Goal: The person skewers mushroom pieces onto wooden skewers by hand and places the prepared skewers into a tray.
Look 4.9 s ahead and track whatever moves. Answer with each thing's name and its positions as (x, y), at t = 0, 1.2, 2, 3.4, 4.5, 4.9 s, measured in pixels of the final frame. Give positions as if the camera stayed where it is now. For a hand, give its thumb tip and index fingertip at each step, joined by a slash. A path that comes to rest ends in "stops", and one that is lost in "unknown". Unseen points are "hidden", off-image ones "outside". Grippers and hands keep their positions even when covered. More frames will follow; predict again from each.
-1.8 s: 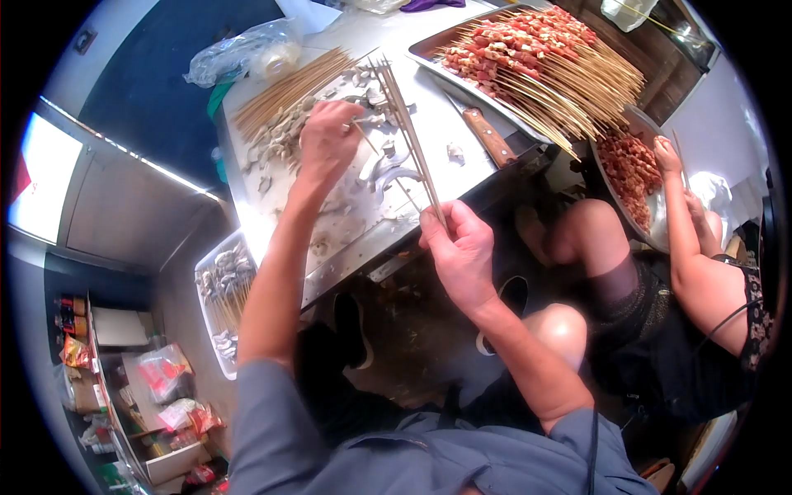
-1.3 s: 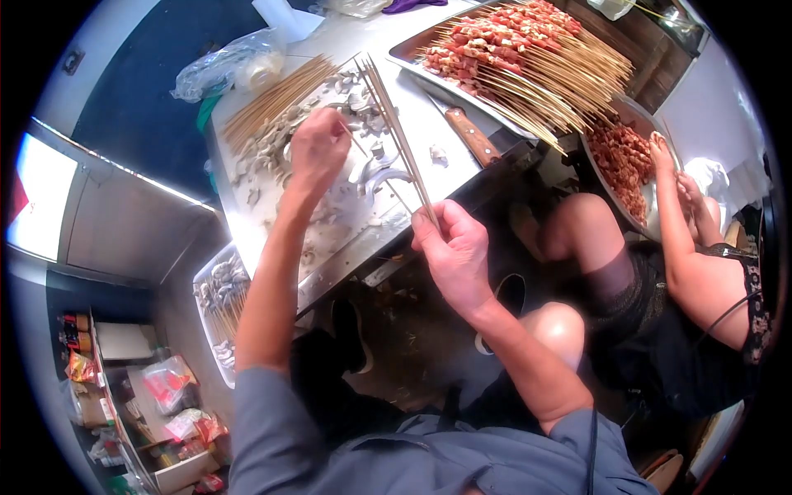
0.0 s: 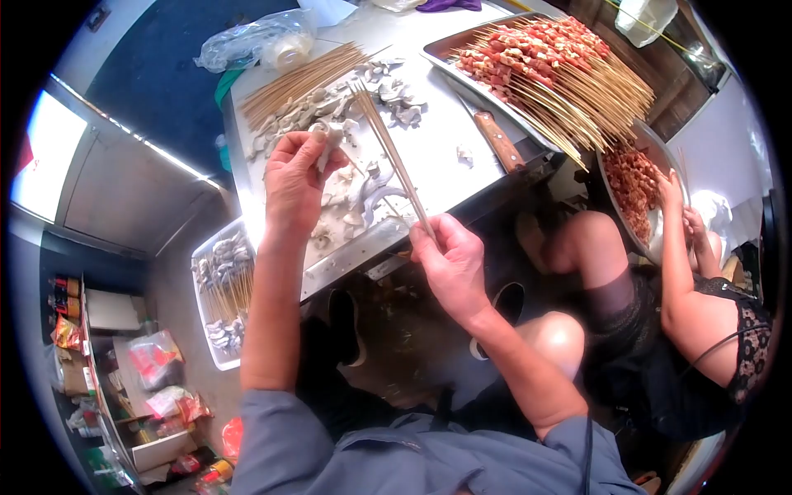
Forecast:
bunch of bare wooden skewers: (391, 155) (407, 146) (396, 155) (394, 158) (408, 148) (426, 145)
wooden skewer with mushroom pieces: (375, 188) (384, 185) (378, 193) (376, 197) (399, 201) (411, 199)
oyster mushroom piece: (329, 140) (372, 169) hidden hidden hidden hidden
oyster mushroom piece: hidden hidden (337, 145) (349, 143) (395, 177) (409, 178)
left hand: (317, 137)/(316, 138) (347, 136)/(348, 131) (326, 131)/(322, 131) (327, 148)/(324, 150) (380, 177)/(371, 176) (395, 174)/(387, 177)
right hand: (414, 231)/(416, 240) (422, 226)/(423, 232) (416, 231)/(419, 239) (414, 232)/(415, 241) (419, 229)/(418, 233) (427, 224)/(423, 223)

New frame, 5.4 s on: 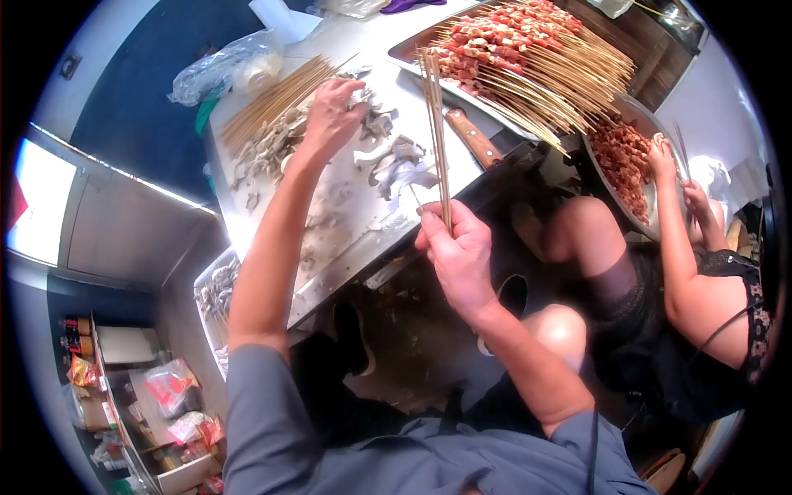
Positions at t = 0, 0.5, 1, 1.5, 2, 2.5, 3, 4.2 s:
bunch of bare wooden skewers: (437, 136) (431, 138) (390, 162) (390, 161) (390, 160) (397, 161) (396, 161) (399, 152)
wooden skewer with mushroom pieces: (402, 171) (398, 177) (368, 204) (368, 203) (368, 202) (373, 205) stops
oyster mushroom piece: (377, 152) (374, 166) (350, 189) (349, 190) (347, 191) hidden hidden hidden
gray oyster mushroom piece: hidden (345, 123) (323, 176) (326, 176) (329, 173) (342, 184) (339, 190) (357, 202)
left hand: (358, 100)/(356, 83) (348, 101)/(348, 97) (324, 145)/(328, 141) (329, 146)/(328, 143) (328, 143)/(329, 140) (346, 159)/(333, 144) (332, 168)/(333, 166) (326, 109)/(322, 107)
right hand: (427, 214)/(419, 220) (425, 220)/(417, 226) (402, 240)/(396, 244) unknown

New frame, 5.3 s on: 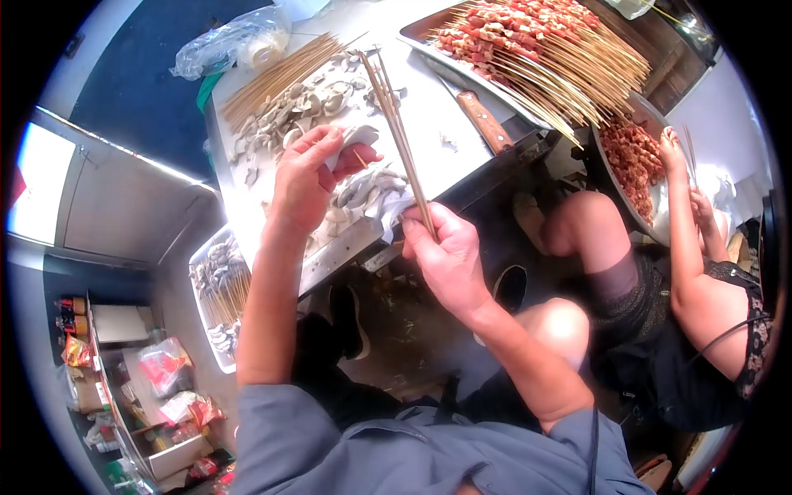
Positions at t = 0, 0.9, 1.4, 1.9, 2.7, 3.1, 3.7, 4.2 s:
bunch of bare wooden skewers: (398, 140) (404, 139) (420, 146) (370, 152) (308, 211) (305, 234) (312, 235) (317, 233)
wooden skewer with mushroom pieces: (377, 194) (385, 195) (406, 203) (314, 176) (283, 216) (229, 213) stops
oyster mushroom piece: (355, 137) (371, 177) hidden hidden hidden hidden hidden hidden
left hand: (335, 132)/(354, 132) (358, 158)/(362, 162) (389, 179)/(390, 177) (292, 166)/(294, 151) (278, 205)/(285, 189) (224, 218)/(221, 195) (232, 211)/(234, 197) (229, 211)/(232, 194)
right hand: (407, 222)/(402, 226) (411, 225)/(407, 230) (421, 225)/(418, 233) (394, 229)/(393, 246) (364, 273)/(375, 270) (361, 281)/(378, 289) (357, 283)/(369, 296) (364, 285)/(369, 282)

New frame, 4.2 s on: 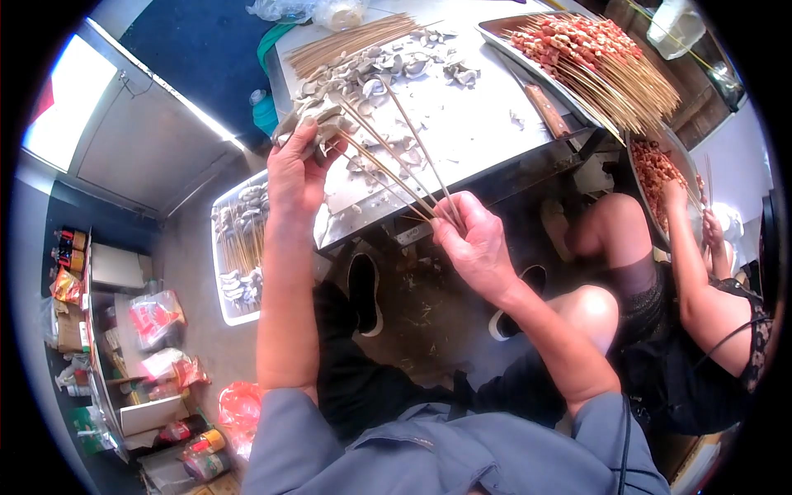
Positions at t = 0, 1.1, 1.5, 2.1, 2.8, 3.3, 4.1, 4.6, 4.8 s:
bunch of bare wooden skewers: (402, 161) (410, 156) (411, 157) (425, 153) (430, 143) (421, 148) (433, 150) (437, 144) (427, 146)
wooden skewer with mushroom pieces: (317, 126) (317, 125) (318, 124) (343, 129) (363, 128) (362, 136) (386, 148) (394, 155) (405, 168)
left hand: (310, 124)/(313, 113) (308, 120)/(312, 109) (310, 118)/(308, 104) (339, 122)/(339, 110) (361, 126)/(359, 113) (322, 120)/(337, 114) (361, 132)/(363, 125) (368, 139)/(370, 133) (382, 143)/(384, 138)
right hand: (439, 220)/(442, 219) (442, 219)/(447, 229) (445, 217)/(450, 227) (449, 218)/(454, 227) (450, 205)/(453, 213) (451, 211)/(456, 217) (456, 213)/(459, 220) (449, 214)/(450, 220) (448, 206)/(446, 206)

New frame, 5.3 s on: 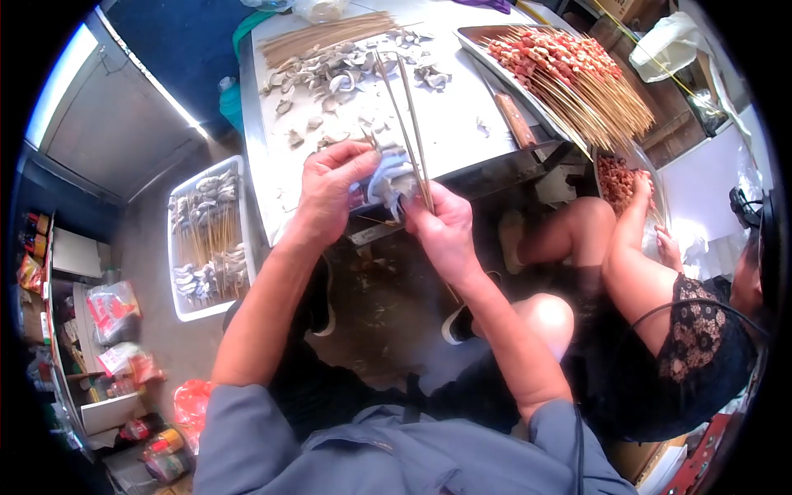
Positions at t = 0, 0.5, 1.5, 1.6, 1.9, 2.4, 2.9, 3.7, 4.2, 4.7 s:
bunch of bare wooden skewers: (410, 130) (389, 139) (415, 146) (415, 137) (394, 154) (353, 166) (349, 166) (302, 188) (312, 214) (356, 149)
wooden skewer with mushroom pieces: (391, 178) (377, 175) (398, 195) (396, 191) (358, 175) (156, 186) (191, 209) hidden hidden hidden
left hand: (373, 156)/(376, 153) (361, 142)/(365, 138) (384, 164)/(390, 165) (383, 162)/(389, 162) (346, 155)/(346, 140) (150, 169)/(151, 163) (188, 191)/(180, 185) (196, 197)/(188, 186) (336, 210)/(355, 212) (289, 120)/(342, 121)
right hand: (407, 195)/(396, 191) (403, 204)/(399, 202) (400, 212)/(390, 216) (400, 211)/(390, 215) (388, 213)/(383, 226) (373, 225)/(374, 238) (350, 212)/(355, 217) (336, 235)/(351, 256) (352, 253)/(358, 269) (409, 208)/(408, 213)

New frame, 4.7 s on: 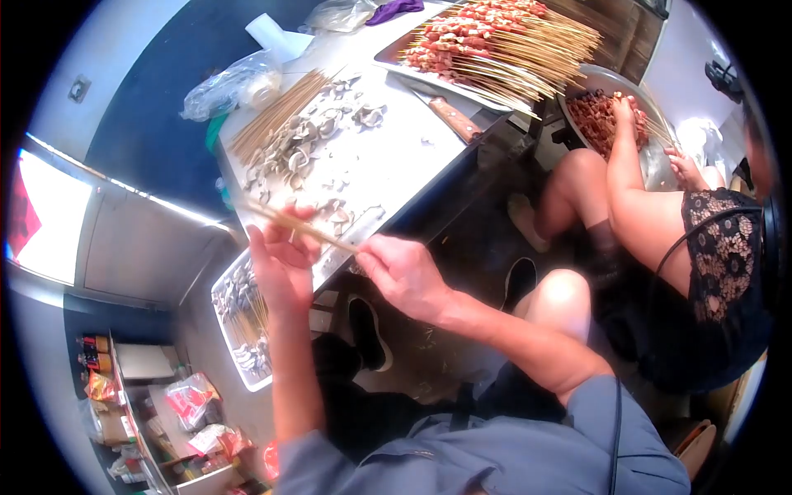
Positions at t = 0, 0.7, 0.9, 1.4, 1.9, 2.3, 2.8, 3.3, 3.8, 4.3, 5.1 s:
bunch of bare wooden skewers: (303, 228) (371, 128) (373, 143) (363, 149) (372, 144) (361, 154) (354, 159) (341, 172) (343, 173) (333, 180) (355, 164)
single wooden skewer: hidden hidden hidden hidden (351, 170) (341, 179) (330, 182) (322, 194) (320, 195) (312, 204) (343, 192)
small pale mushroom piece: hidden hidden hidden hidden hidden hidden hidden hidden (274, 169) (259, 177) (306, 173)
left hand: (252, 225)/(291, 206) (370, 124)/(372, 112) (350, 146)/(355, 136) (320, 160)/(324, 151) (298, 168)/(303, 151) (309, 179)/(306, 177) (292, 183)/(297, 176) (294, 184)/(295, 175) (269, 176)/(268, 164) (247, 182)/(250, 176) (290, 178)/(297, 171)
right hand: (363, 255)/(367, 257) (410, 189)/(415, 185) (409, 195)/(419, 194) (407, 200)/(423, 203) (401, 200)/(410, 209) (395, 208)/(400, 214) (390, 212)/(399, 219) (380, 217)/(387, 223) (381, 221)/(388, 229) (372, 229)/(378, 235) (379, 214)/(384, 221)

